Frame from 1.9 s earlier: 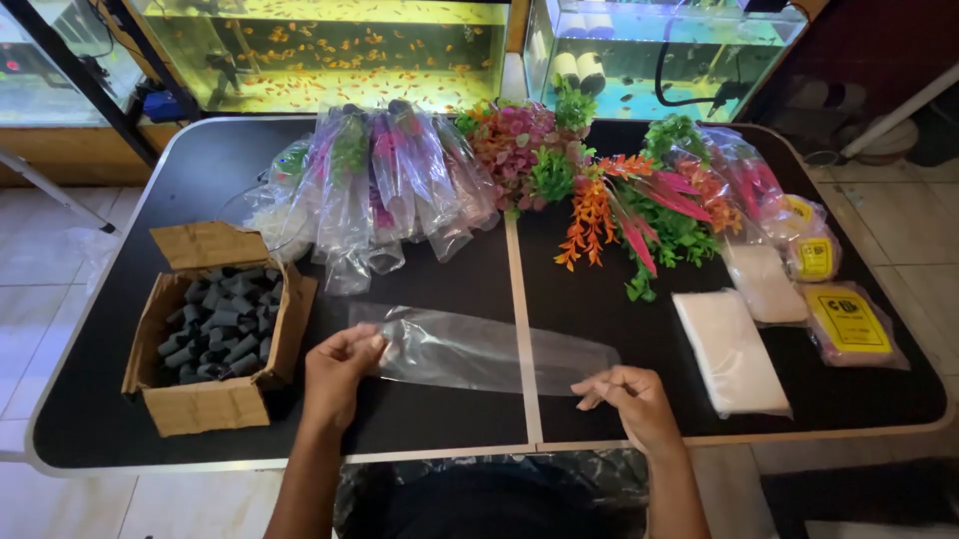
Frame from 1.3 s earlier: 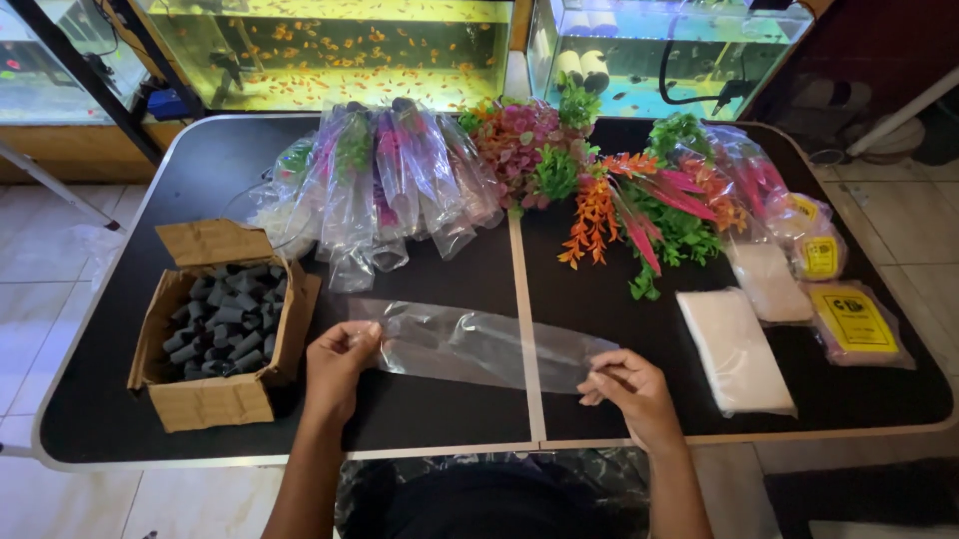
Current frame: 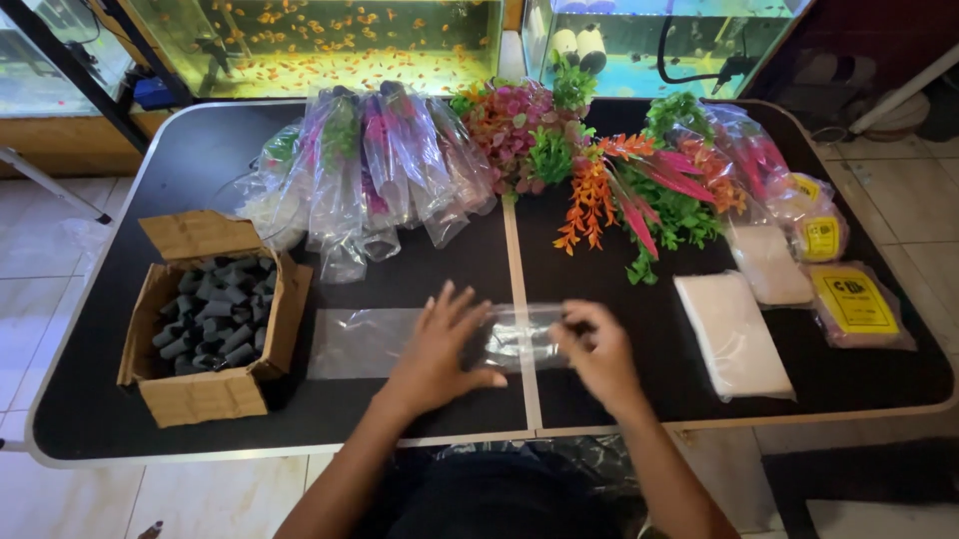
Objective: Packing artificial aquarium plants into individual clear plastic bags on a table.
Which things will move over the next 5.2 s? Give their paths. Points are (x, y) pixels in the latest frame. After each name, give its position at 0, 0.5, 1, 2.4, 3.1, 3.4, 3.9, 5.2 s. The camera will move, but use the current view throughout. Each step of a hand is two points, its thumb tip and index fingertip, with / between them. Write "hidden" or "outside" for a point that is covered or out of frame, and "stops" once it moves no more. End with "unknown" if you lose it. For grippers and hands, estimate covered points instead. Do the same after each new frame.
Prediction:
orange artificial plant with black base: (589, 199) (590, 194) (583, 241) (595, 297) (584, 296) (573, 289) (546, 339) (521, 353)
pink long-leaf artificial plant: (634, 217) (634, 217) (634, 239) (637, 257) (707, 273) stops
left hand: (504, 390)/(492, 306) (500, 391)/(487, 326) (499, 387)/(486, 323) (503, 388)/(488, 324) (503, 384)/(486, 323) (501, 379)/(482, 320) (490, 352)/(467, 285) (484, 358)/(477, 317)
right hand: (555, 326)/(566, 319) (574, 220)/(610, 211) (587, 273)/(603, 263) (629, 266)/(624, 256) (569, 290)/(610, 232) (562, 308)/(570, 259) (533, 367)/(523, 307) (503, 380)/(487, 320)

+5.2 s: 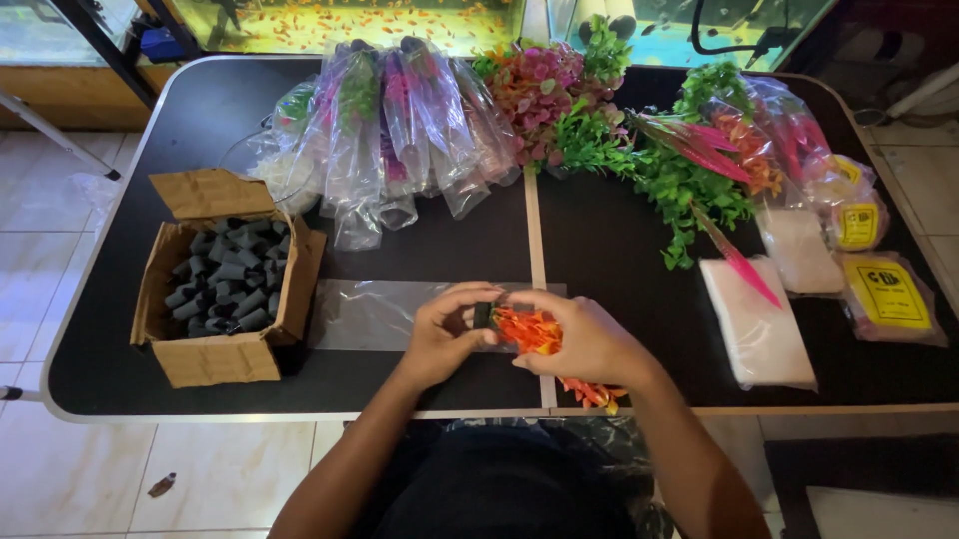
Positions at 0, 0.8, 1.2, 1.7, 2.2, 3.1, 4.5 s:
long clear plastic bag: (427, 314) (427, 314) (442, 307) (460, 281) (527, 272) (511, 257) (504, 261)
orange artificial plant with black base: (539, 335) (611, 342) (635, 324) (631, 333) (631, 332) (636, 333) (633, 406)
left hand: (501, 339)/(495, 295) (523, 349)/(511, 283) (533, 345)/(536, 327) (538, 342)/(539, 303) (553, 361)/(565, 360) (524, 328)/(549, 311) (554, 365)/(553, 335)
right hand: (521, 362)/(506, 299) (595, 347)/(577, 315) (637, 310)/(623, 296) (629, 317)/(619, 300) (631, 317)/(621, 297) (637, 318)/(628, 300) (624, 398)/(609, 367)

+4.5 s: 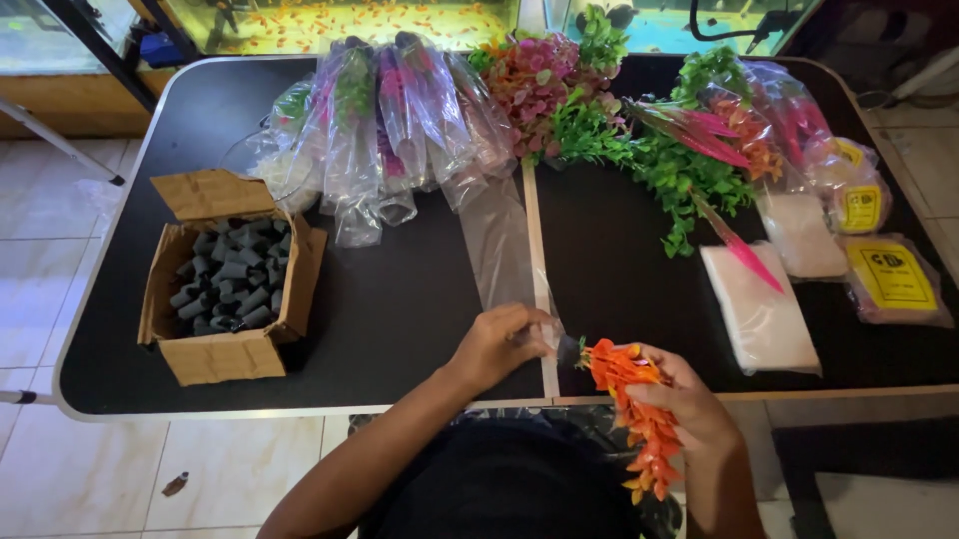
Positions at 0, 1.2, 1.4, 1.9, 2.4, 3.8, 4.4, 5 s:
left hand: (556, 358)/(554, 328) (545, 341)/(546, 299) (543, 332)/(545, 298) (540, 334)/(534, 292) (541, 333)/(534, 292) (544, 335)/(537, 296) (546, 341)/(541, 297) (548, 342)/(538, 293)
right hand: (627, 389)/(612, 358) (630, 376)/(619, 373) (632, 374)/(623, 383) (640, 368)/(627, 376) (629, 365)/(619, 373) (635, 365)/(618, 378) (638, 362)/(626, 371) (622, 376)/(614, 378)

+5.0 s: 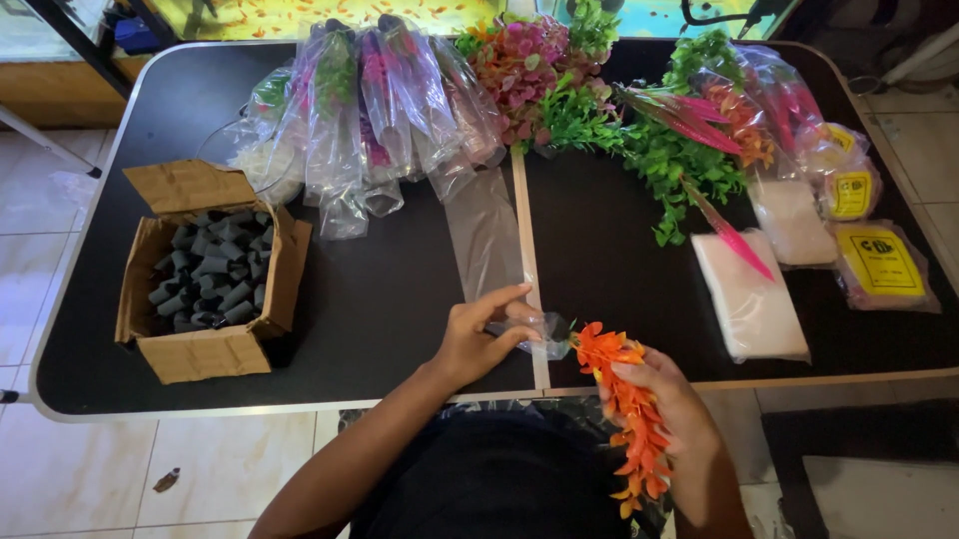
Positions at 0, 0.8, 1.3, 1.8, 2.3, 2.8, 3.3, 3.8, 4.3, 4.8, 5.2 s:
orange artificial plant with black base: (626, 389) (607, 396) (587, 391) (579, 388) (584, 383) (586, 390) (590, 378) (597, 386) (593, 380) (606, 367) (596, 361)
left hand: (537, 334)/(527, 285) (546, 364)/(555, 322) (533, 395)/(553, 290) (549, 374)/(571, 345) (540, 364)/(559, 318) (552, 365)/(561, 338) (563, 376)/(577, 325) (561, 373)/(568, 338) (563, 374)/(568, 341) (558, 360)/(565, 323) (561, 355)/(573, 325)
right hand: (612, 367)/(604, 369) (584, 390)/(578, 351) (581, 413)/(567, 354) (574, 410)/(569, 352) (584, 405)/(577, 352) (588, 412)/(574, 360) (590, 399)/(589, 342) (579, 371)/(576, 342) (572, 393)/(583, 353) (582, 365)/(588, 335) (572, 359)/(573, 331)

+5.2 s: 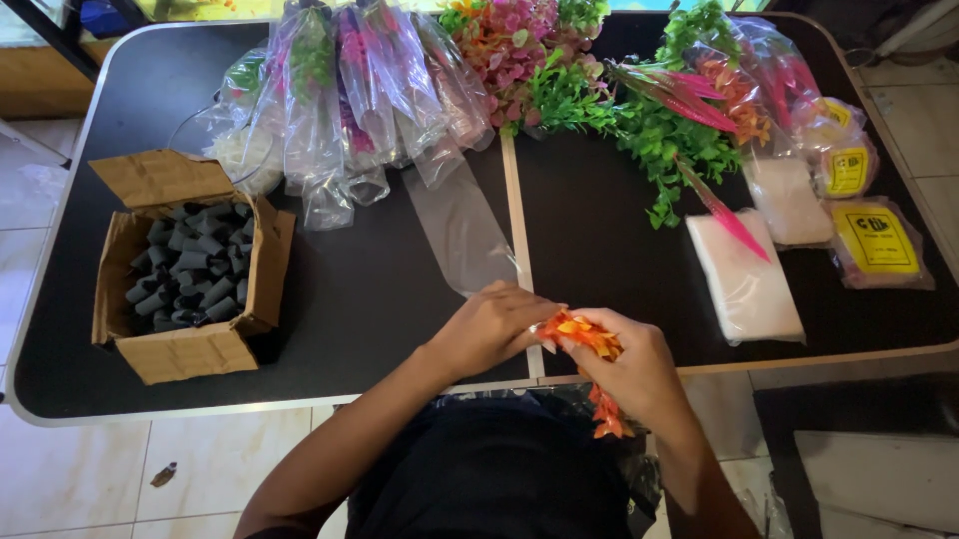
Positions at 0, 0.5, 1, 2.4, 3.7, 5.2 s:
long clear plastic bag: (469, 240) (469, 243) (525, 238) (486, 238) (487, 238) (451, 238)
orange artificial plant with black base: (590, 347) (597, 348) (606, 344) (575, 355) (592, 352) (564, 334)
left hand: (555, 342)/(567, 310) (565, 346)/(565, 286) (589, 312)/(570, 294) (541, 290)/(543, 286) (550, 289)/(548, 287) (511, 289)/(511, 284)
right hand: (566, 346)/(567, 317) (573, 336)/(575, 309) (620, 311)/(631, 307) (568, 326)/(562, 328) (589, 323)/(591, 302) (557, 311)/(555, 291)

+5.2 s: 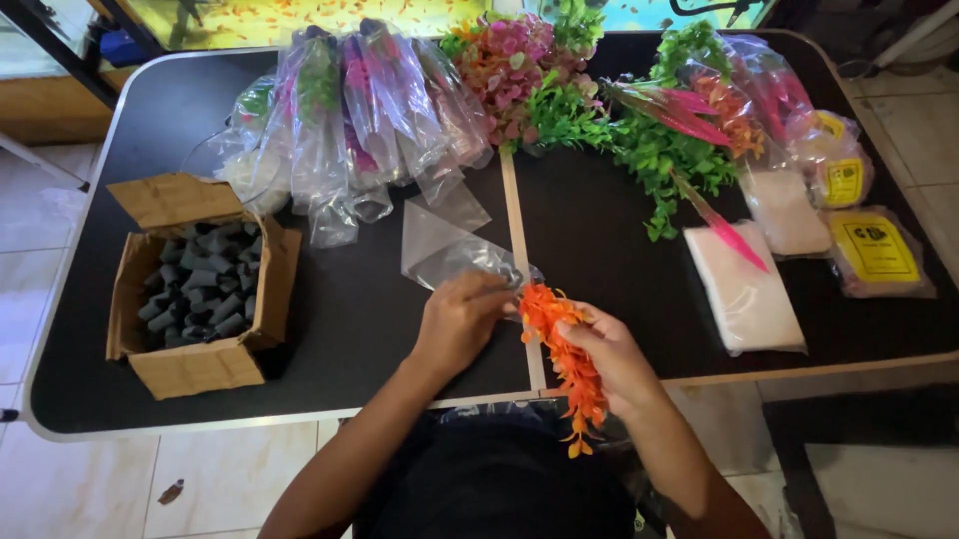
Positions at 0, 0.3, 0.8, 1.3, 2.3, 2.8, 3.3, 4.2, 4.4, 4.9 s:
long clear plastic bag: (453, 255) (451, 251) (454, 249) (454, 255) (429, 265) (431, 266) (432, 271) (500, 243) (497, 240) (508, 237)
orange artificial plant with black base: (565, 347) (563, 352) (563, 342) (558, 348) (553, 326) (557, 335) (555, 337) (535, 315) (540, 317) (552, 328)
left hand: (512, 304)/(511, 299) (515, 298)/(509, 296) (508, 287)/(498, 295) (530, 313)/(518, 313) (530, 344)/(526, 294) (542, 349)/(539, 301) (550, 357)/(554, 270) (512, 261)/(545, 242) (524, 268)/(547, 242) (552, 285)/(556, 270)
right hand: (557, 325)/(556, 305) (550, 330)/(543, 309) (561, 324)/(562, 302) (541, 330)/(539, 298) (537, 355)/(560, 283) (544, 333)/(545, 309) (539, 331)/(545, 306) (529, 355)/(523, 327) (548, 364)/(575, 303) (550, 333)/(563, 301)

